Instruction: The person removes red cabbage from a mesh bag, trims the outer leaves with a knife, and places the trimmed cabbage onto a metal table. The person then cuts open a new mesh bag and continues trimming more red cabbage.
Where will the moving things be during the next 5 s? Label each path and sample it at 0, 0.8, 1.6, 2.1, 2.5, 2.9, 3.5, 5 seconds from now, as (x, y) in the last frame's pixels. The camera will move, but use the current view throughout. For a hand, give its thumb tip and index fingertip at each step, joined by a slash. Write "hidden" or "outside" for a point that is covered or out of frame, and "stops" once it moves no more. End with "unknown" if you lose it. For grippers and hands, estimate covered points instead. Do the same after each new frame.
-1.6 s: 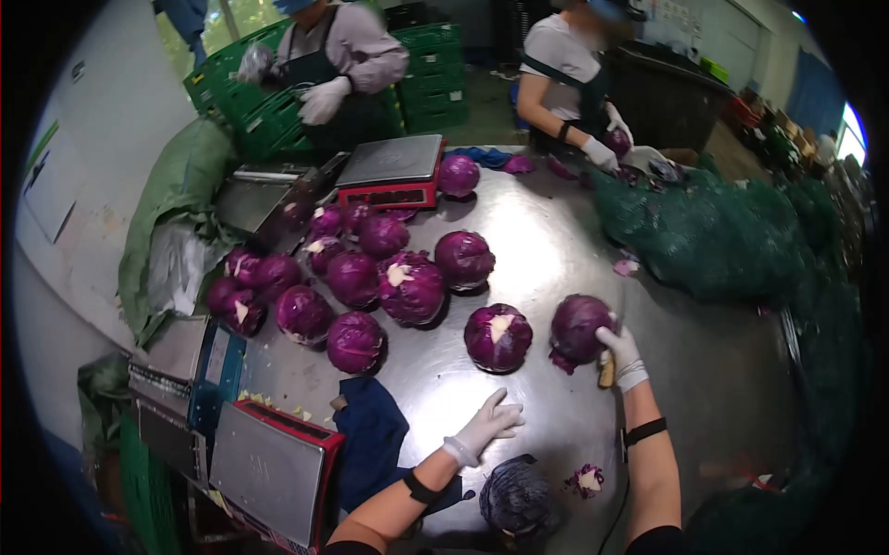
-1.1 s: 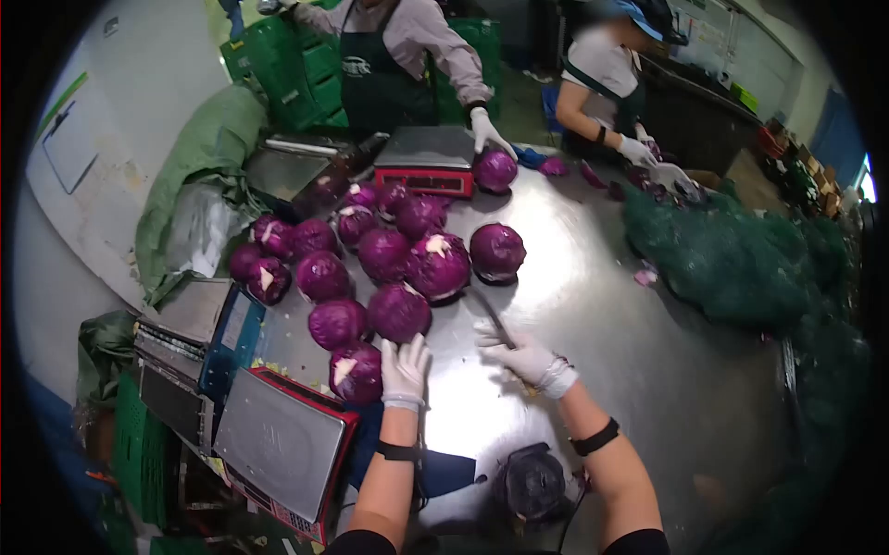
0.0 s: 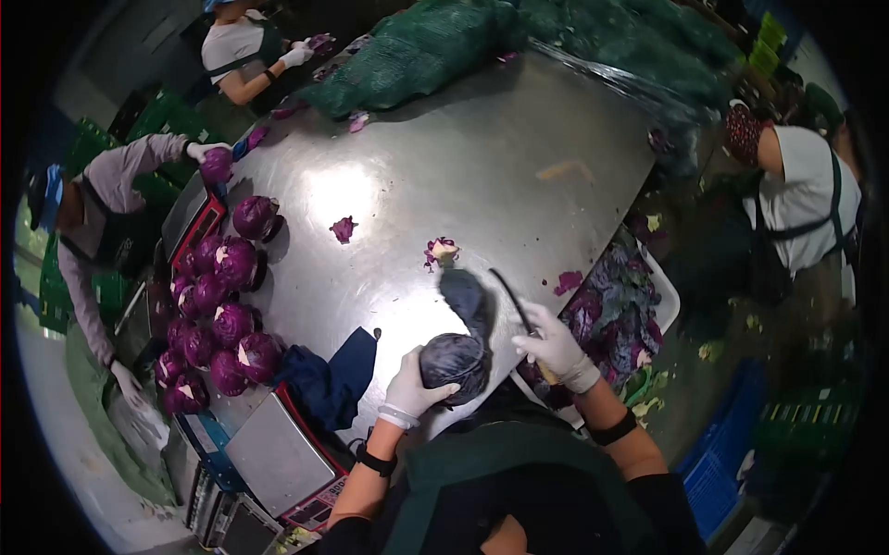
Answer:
curved knife with wooden handle: (522, 319) hidden hidden hidden (464, 334) (559, 330) (478, 335) (528, 358)
red cabbage: (453, 366) (446, 357) (470, 348) (478, 368) (459, 352) (440, 355) (470, 344) (503, 343)
left hand: (457, 390)/(424, 346) (465, 381)/(424, 349) (469, 362)/(458, 325) (468, 363)/(453, 336) (471, 366)/(428, 330) (434, 367)/(409, 339) (475, 351)/(451, 314) (508, 367)/(490, 308)
right hand: (517, 340)/(519, 303) (483, 365)/(483, 359) (515, 334)/(523, 302) (527, 373)/(535, 341) (479, 349)/(486, 323) (543, 326)/(553, 314) (490, 347)/(493, 313) (524, 329)/(528, 321)

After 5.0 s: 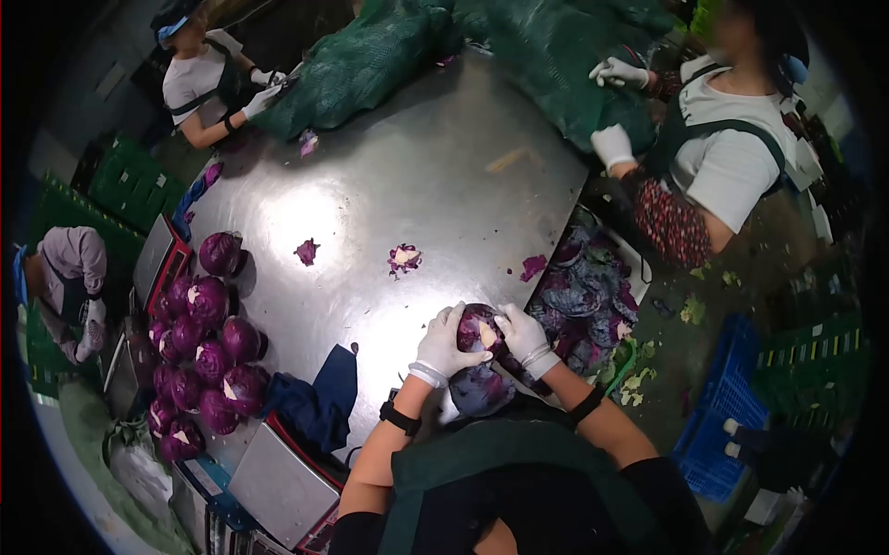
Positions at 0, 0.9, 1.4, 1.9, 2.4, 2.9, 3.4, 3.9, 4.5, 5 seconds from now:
curved knife with wooden handle: (506, 347) (484, 346) (483, 346) (481, 347) (479, 347) (565, 304) (564, 273) (561, 235) (482, 112) (490, 160)
red cabbage: (476, 334) (484, 370) (455, 364) (452, 363) (429, 348) (220, 366) (178, 383) stops
green mesh bag with red tie: (563, 69) (563, 69) (563, 69) (563, 69) (563, 69) (563, 69) (563, 69) (353, 136) (360, 105) (444, 74)
left hand: (487, 358)/(459, 303) (486, 395)/(475, 328) (460, 388)/(432, 333) (457, 383)/(424, 341) (454, 375)/(392, 338) (200, 388)/(220, 363) (198, 340)/(205, 332) (406, 194)/(376, 153) (419, 203)/(411, 201) (412, 225)/(407, 227)
right hand: (496, 319)/(499, 311) (494, 364)/(504, 344) (511, 355)/(517, 343) (509, 342)/(511, 333) (469, 359)/(475, 334) (555, 331)/(557, 315) (483, 393)/(482, 377) (550, 200)/(547, 185) (482, 114)/(483, 127) (478, 163)/(478, 175)

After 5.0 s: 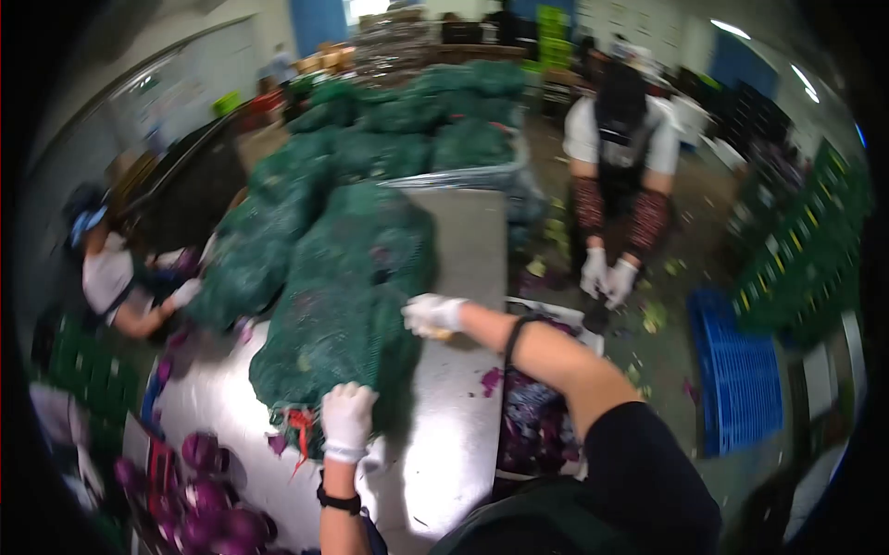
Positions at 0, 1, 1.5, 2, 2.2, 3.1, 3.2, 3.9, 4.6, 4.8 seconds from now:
curved knife with wooden handle: (414, 308) (398, 386) (403, 494) (399, 207) (375, 186) (394, 247) (386, 221) (357, 434) (423, 491) (389, 448)
green mesh bag with red tie: (347, 308) (356, 314) (353, 329) (342, 316) (337, 321) (336, 319) (337, 316) (310, 338) (319, 344) (307, 354)
left hand: (370, 398)/(366, 402) (342, 426)/(344, 433) (300, 417)/(304, 422) (344, 429)/(346, 436) (357, 438)/(359, 443) (348, 438)/(348, 441) (353, 435)/(353, 439) (211, 431)/(217, 426) (175, 398)/(181, 390) (162, 397)/(171, 394)
right hand: (404, 315)/(409, 326) (401, 393)/(404, 411) (398, 489)/(400, 493) (416, 219)/(420, 213) (386, 193)/(392, 190) (408, 242)/(417, 240) (398, 226)/(405, 225) (370, 446)/(375, 438) (456, 483)/(447, 479) (410, 462)/(406, 455)

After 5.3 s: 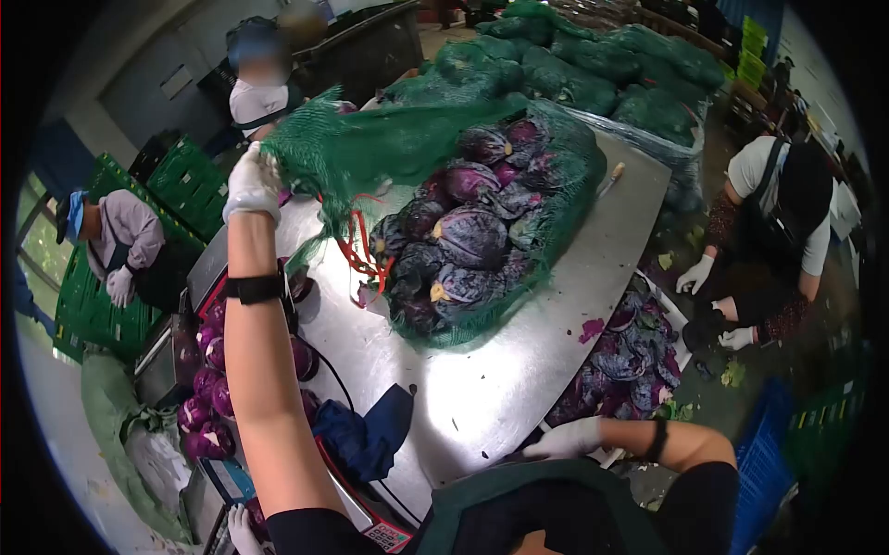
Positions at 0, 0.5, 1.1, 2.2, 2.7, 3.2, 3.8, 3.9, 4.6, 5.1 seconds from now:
curved knife with wooden handle: (496, 278) (514, 211) (512, 274) (547, 393) (538, 395) (550, 401) (582, 334) (584, 354) (525, 397) (532, 398)
green mesh bag with red tie: (458, 201) (482, 224) stops
red cabbage: (469, 236) (470, 237) (481, 245) (517, 402) (517, 397) (516, 401) (505, 416) (501, 409) (514, 412) (511, 414)
left hand: (260, 142)/(270, 140) (441, 271)/(429, 247) (476, 261)/(452, 235) (532, 429)/(492, 381) (533, 422)/(494, 375) (527, 423)/(494, 378) (499, 422)/(486, 391) (489, 419)/(477, 389) (518, 417)/(492, 387) (507, 424)/(491, 391)
right hand: (529, 448)/(519, 443) (517, 247)/(517, 238) (518, 253)/(509, 262) (562, 412)/(562, 388) (544, 411)/(547, 410) (553, 420)/(559, 407) (568, 368)/(572, 355) (568, 380)/(576, 361) (539, 411)/(544, 388) (538, 402)/(547, 388)

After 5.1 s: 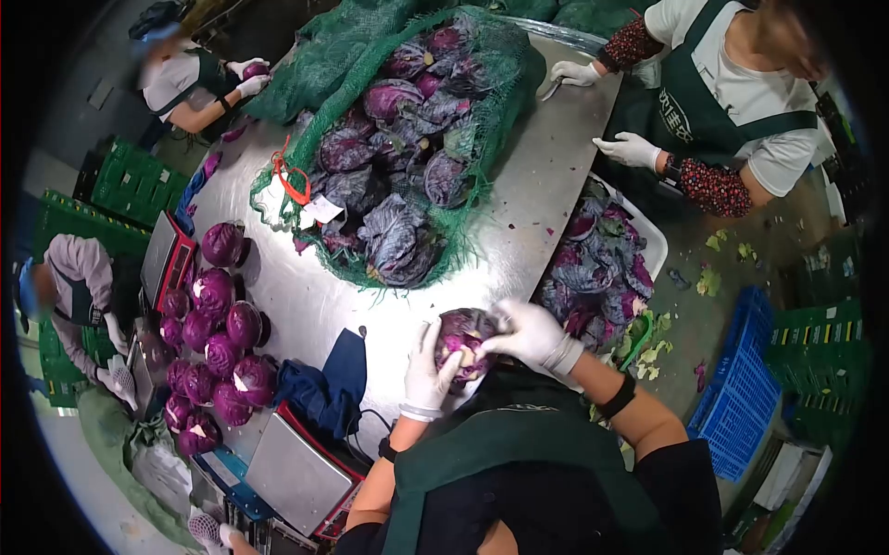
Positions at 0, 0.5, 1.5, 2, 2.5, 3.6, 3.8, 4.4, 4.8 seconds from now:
curved knife with wooden handle: (483, 325) (478, 325) (484, 321) (491, 273) hidden (460, 324) (497, 280) (426, 349) (473, 327)
red cabbage: (465, 344) (463, 348) (450, 339) (454, 336) (449, 339) (456, 343) (450, 353) (432, 353) (432, 341)
left hand: (461, 358)/(437, 323) (469, 364)/(446, 329) (450, 355)/(415, 312) (454, 353)/(420, 311) (457, 359)/(425, 305) (471, 353)/(423, 314) (457, 365)/(426, 317) (436, 368)/(420, 310) (417, 343)/(405, 319)
right hand: (491, 329)/(499, 312) (487, 345)/(502, 329) (486, 334)/(487, 311) (496, 299)/(496, 298) (470, 333)/(473, 308) (478, 339)/(481, 325) (498, 309)/(502, 307) (452, 360)/(454, 332) (464, 344)/(480, 315)

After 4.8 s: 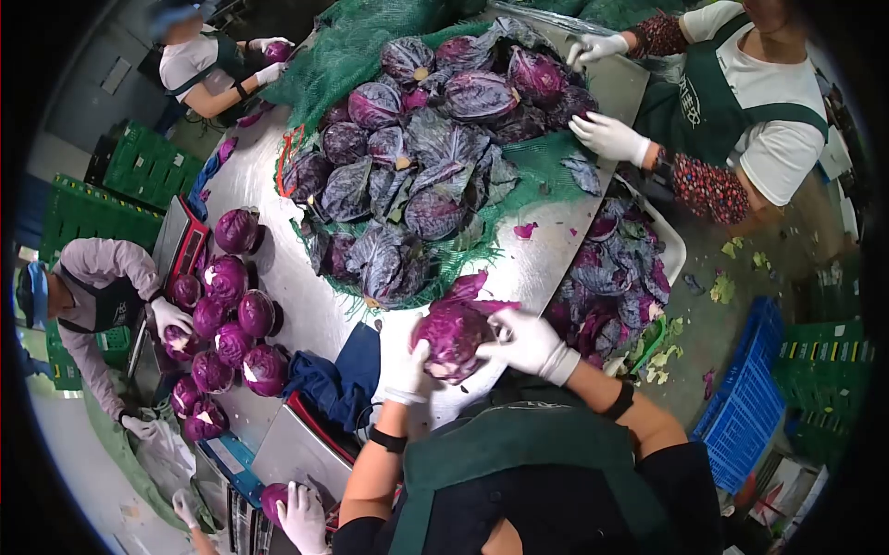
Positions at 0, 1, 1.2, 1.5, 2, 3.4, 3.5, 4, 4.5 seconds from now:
curved knife with wooden handle: (493, 327) (492, 307) (490, 293) (480, 310) (554, 294) (516, 324) (546, 302) (500, 338) (488, 337)
red cabbage: (450, 340) (468, 324) (468, 324) (468, 323) (464, 327) (508, 346) (503, 349) (493, 343) (473, 332)
left hand: (434, 341)/(423, 316) (474, 331)/(437, 310) (477, 331)/(436, 314) (479, 329)/(440, 317) (475, 336)/(438, 316) (528, 370)/(504, 323) (513, 373)/(489, 323) (510, 372)/(467, 314) (479, 337)/(450, 310)
right hand: (483, 345)/(500, 316) (499, 327)/(507, 286) (508, 302)/(509, 295) (493, 324)/(499, 292) (539, 298)/(550, 284) (532, 332)/(541, 325) (559, 311)/(567, 305) (516, 353)/(527, 343) (497, 356)/(510, 307)

